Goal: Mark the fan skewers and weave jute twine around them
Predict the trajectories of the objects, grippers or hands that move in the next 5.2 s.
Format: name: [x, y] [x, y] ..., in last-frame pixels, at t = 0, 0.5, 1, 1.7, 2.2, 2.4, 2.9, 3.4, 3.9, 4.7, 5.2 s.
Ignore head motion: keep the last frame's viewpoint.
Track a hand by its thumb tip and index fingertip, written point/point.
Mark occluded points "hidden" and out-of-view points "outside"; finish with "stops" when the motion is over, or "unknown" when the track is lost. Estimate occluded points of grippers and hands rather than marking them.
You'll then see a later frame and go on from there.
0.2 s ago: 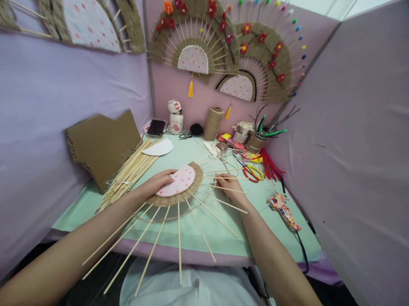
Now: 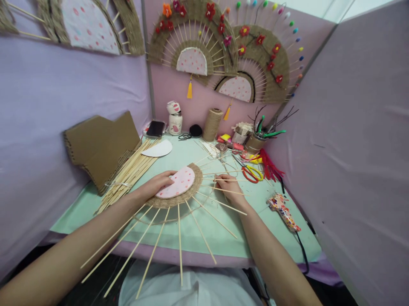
skewer fan with pink dotted semicircle: [181, 187] [180, 170] [191, 177] [191, 178] [191, 177] [190, 175] [189, 176] [190, 175] [190, 176] [192, 177] [189, 175]
strand of jute twine: [215, 179] [226, 174] [220, 175] [218, 178] [219, 177] [218, 177] [217, 179] [216, 180] [217, 178] stops
left hand: [173, 182]/[180, 175] [176, 165]/[180, 161] [186, 172]/[189, 165] [185, 173]/[189, 167] [184, 173]/[188, 165] [184, 171]/[186, 164] [184, 172]/[186, 164] [184, 172]/[185, 163] [184, 172]/[186, 164] [188, 175]/[188, 166] [184, 171]/[186, 164]
right hand: [215, 175]/[214, 182] [231, 171]/[233, 167] [224, 173]/[224, 176] [222, 174]/[222, 176] [224, 174]/[225, 175] [223, 178]/[222, 175] [220, 181]/[219, 179] [220, 182]/[217, 182] [218, 178]/[218, 177] stops

